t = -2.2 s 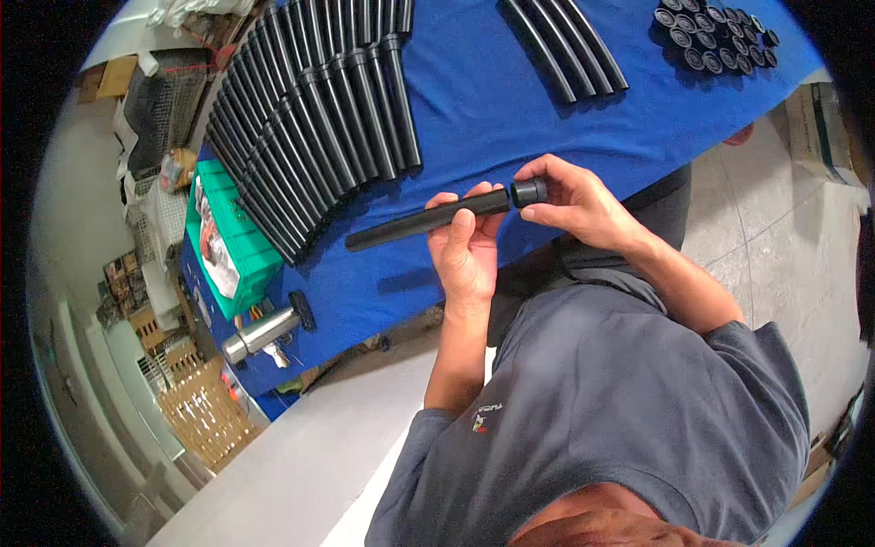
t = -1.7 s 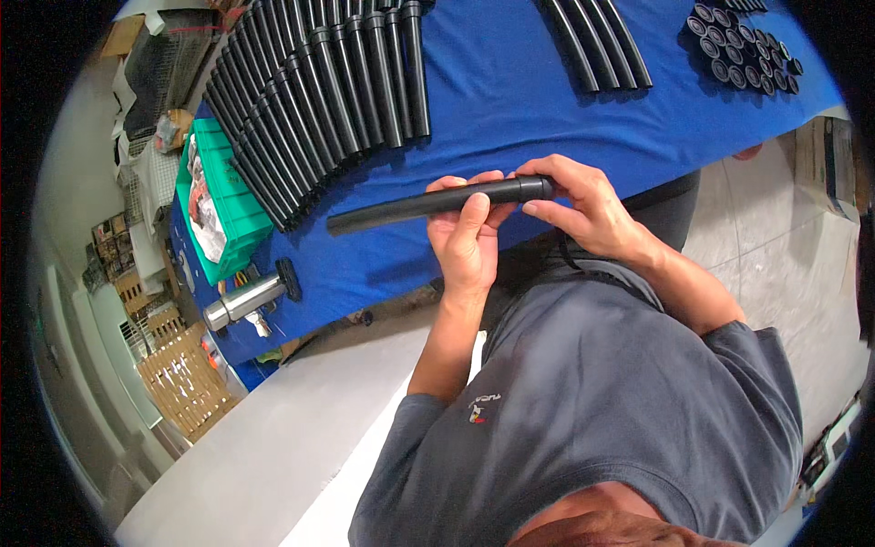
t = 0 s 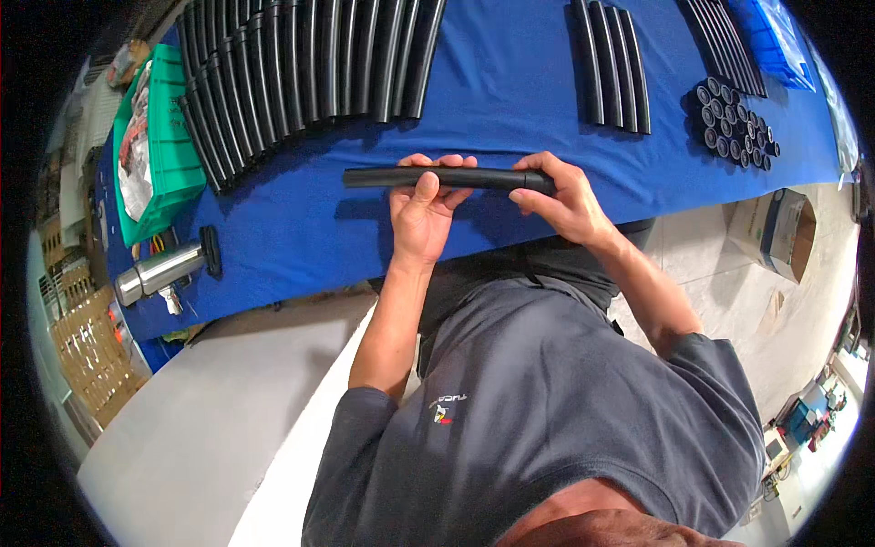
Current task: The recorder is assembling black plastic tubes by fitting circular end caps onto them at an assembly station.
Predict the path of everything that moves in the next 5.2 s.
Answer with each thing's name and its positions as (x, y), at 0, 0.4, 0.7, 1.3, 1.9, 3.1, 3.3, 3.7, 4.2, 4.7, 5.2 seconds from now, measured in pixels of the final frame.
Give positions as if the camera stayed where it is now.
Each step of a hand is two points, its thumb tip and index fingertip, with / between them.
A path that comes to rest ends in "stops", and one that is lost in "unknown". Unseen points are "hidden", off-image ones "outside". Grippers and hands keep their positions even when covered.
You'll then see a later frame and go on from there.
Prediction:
black round end cap: (539, 181) (536, 183) (538, 178) (530, 180) (531, 182) (525, 185) (522, 189) (525, 191) (507, 194) (514, 195) (508, 188)
left hand: (428, 177)/(428, 159) (426, 184)/(421, 165) (431, 186)/(424, 164) (440, 186)/(434, 164) (439, 185)/(435, 160) (433, 187)/(428, 162) (435, 184)/(431, 160) (432, 183)/(432, 161) (415, 182)/(423, 160) stops
right hand: (514, 194)/(515, 173) (516, 188)/(518, 155) (513, 190)/(511, 173) (511, 191)/(505, 176) (507, 197)/(503, 173) (499, 205)/(501, 181) (500, 204)/(503, 181) (503, 201)/(507, 176) (491, 210)/(493, 180) (490, 200)/(498, 168) (488, 203)/(488, 179)

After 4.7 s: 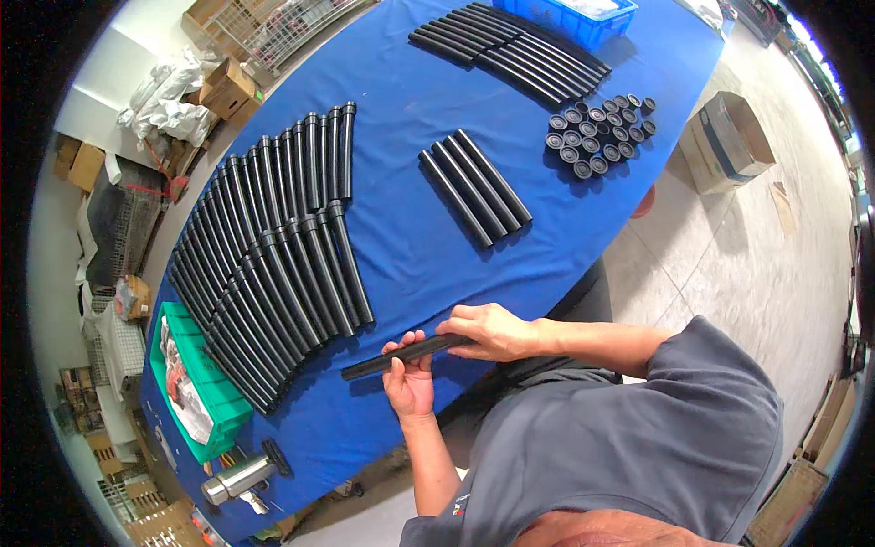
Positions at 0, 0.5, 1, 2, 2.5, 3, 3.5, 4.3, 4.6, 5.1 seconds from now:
black plastic tube: (405, 354) (404, 353) (405, 353) (401, 356) (379, 367) (370, 376) (371, 361) (313, 294) (321, 176) (322, 157)
black round end cap: (462, 336) (463, 331) (462, 332) (460, 335) (413, 317) (404, 319) (400, 300) (297, 235) (318, 110) (324, 110)
left hand: (395, 360)/(395, 343) (395, 361)/(392, 344) (396, 361)/(393, 343) (399, 360)/(394, 343) (376, 378)/(373, 359) (356, 398)/(351, 383) (329, 425)/(338, 403) (328, 325)/(304, 307) (323, 179)/(307, 153) (323, 153)/(318, 132)
right hand: (447, 351)/(441, 325) (450, 352)/(444, 333) (450, 352)/(445, 333) (449, 348)/(444, 324) (415, 337)/(408, 330) (400, 345)/(396, 341) (395, 329)/(388, 325) (411, 344)/(390, 345) stops

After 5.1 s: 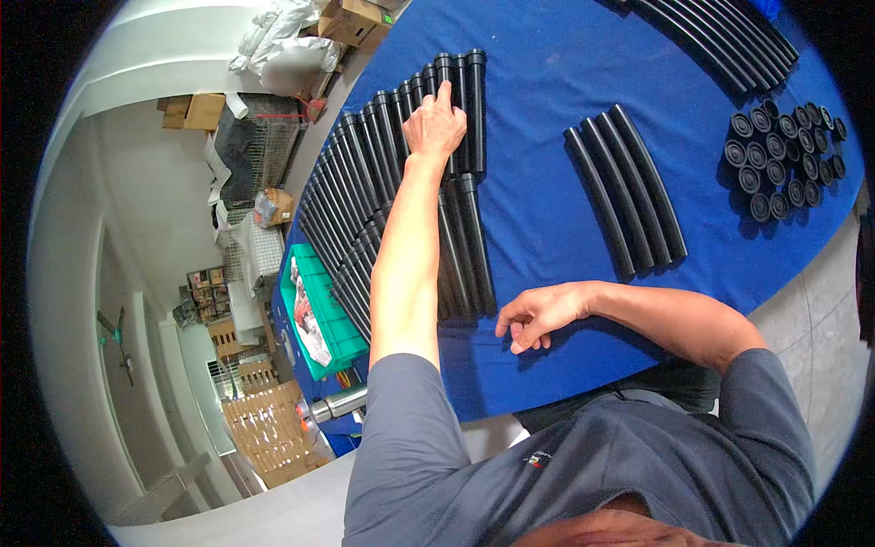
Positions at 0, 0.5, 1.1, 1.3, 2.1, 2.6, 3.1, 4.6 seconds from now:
black plastic tube: (604, 200) (604, 200) (604, 200) (604, 200) (585, 207) (543, 215) (554, 219) (554, 219)
black round end cap: (749, 179) (749, 179) (749, 179) (749, 179) (749, 179) (749, 179) (749, 179) (729, 179)
left hand: (453, 108)/(444, 82) (458, 109)/(443, 85) (482, 109)/(461, 84) (535, 123)/(521, 97) (588, 194)/(557, 181) (550, 211)/(523, 196) (713, 236)/(734, 172) (736, 229)/(747, 196)
right hand: (515, 352)/(503, 339) (512, 351)/(502, 337) (508, 351)/(498, 339) (505, 352)/(496, 339) (533, 383)/(536, 373) (532, 383)/(531, 373) (525, 382)/(523, 370) (519, 373)/(524, 365)

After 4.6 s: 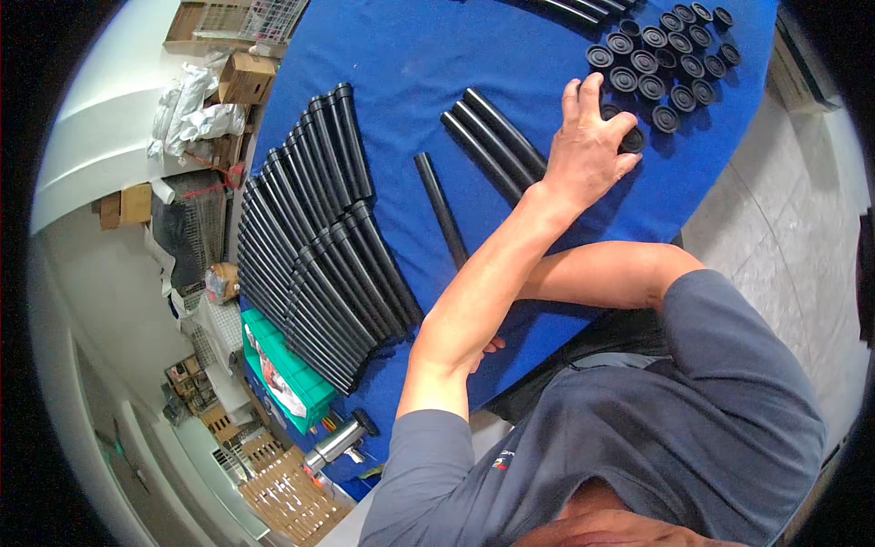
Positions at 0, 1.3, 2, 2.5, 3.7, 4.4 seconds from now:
black round end cap: (630, 139) (414, 369) hidden hidden hidden hidden
black round end cap: (608, 115) (394, 376) hidden hidden hidden hidden
left hand: (633, 161)/(632, 124) (424, 365)/(401, 361) (415, 338)/(402, 337) (412, 332)/(401, 332) (409, 334)/(384, 319) (431, 250)/(415, 229)
right hand: (465, 371)/(470, 362) (483, 367)/(484, 360) (482, 365)/(482, 357) (482, 365)/(483, 357) (480, 367)/(477, 360) (476, 372)/(475, 362)

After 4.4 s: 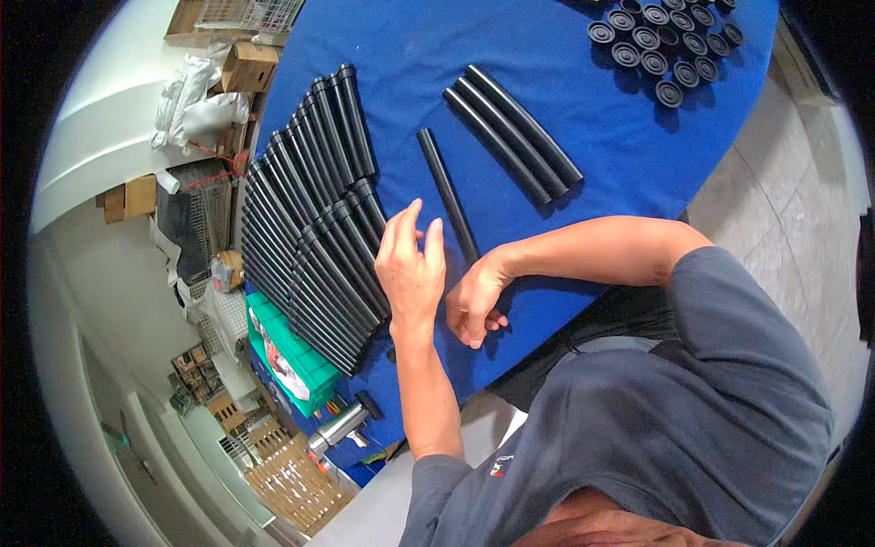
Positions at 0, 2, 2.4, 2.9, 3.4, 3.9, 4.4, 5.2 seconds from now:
black plastic tube: (450, 196) (450, 196) (450, 196) (450, 196) (450, 196) (328, 293) (435, 405) (461, 367)
black round end cap: (669, 93) (390, 371) (429, 369) (442, 331) (472, 334) (460, 320) (452, 285) (449, 291)
left hand: (432, 223)/(416, 203) (395, 371)/(374, 372) (443, 366)/(417, 358) (453, 338)/(424, 322) (460, 217)/(409, 197) (341, 284)/(323, 262) (422, 410)/(430, 398) (449, 375)/(469, 360)
right hand: (478, 350)/(477, 340) (487, 338)/(493, 328) (480, 341)/(479, 332) (452, 347)/(447, 338) (490, 347)/(470, 336) (474, 329)/(452, 316) (460, 281)/(420, 275) (485, 363)/(449, 365)

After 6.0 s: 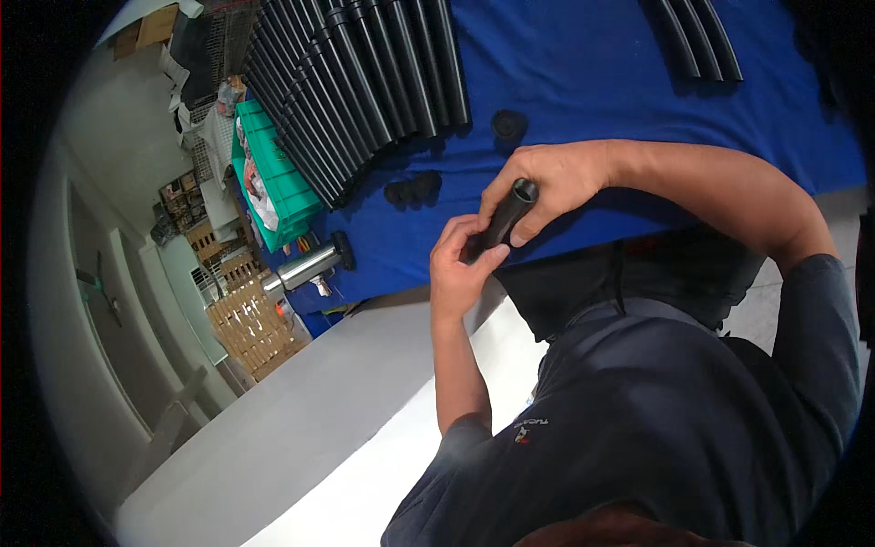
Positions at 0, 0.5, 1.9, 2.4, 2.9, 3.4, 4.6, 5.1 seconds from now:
black plastic tube: (495, 228) (500, 240) (473, 228) (469, 218) (475, 225) (407, 245) (403, 234) (410, 225)
black round end cap: (509, 126) (509, 126) (509, 126) (509, 126) (509, 126) hidden (486, 176) (500, 167)
left hand: (502, 246)/(487, 225) (486, 254)/(490, 233) (465, 241)/(477, 214) (472, 235)/(482, 210) (457, 241)/(480, 213) (410, 241)/(412, 224) (447, 202)/(422, 197) (447, 201)/(428, 188)
right hand: (519, 242)/(491, 227) (528, 247)/(491, 241) (511, 227)/(472, 216) (503, 225)/(466, 206) (504, 230)/(473, 214) (511, 145)/(472, 115) (500, 195)/(479, 167) (495, 193)/(476, 167)

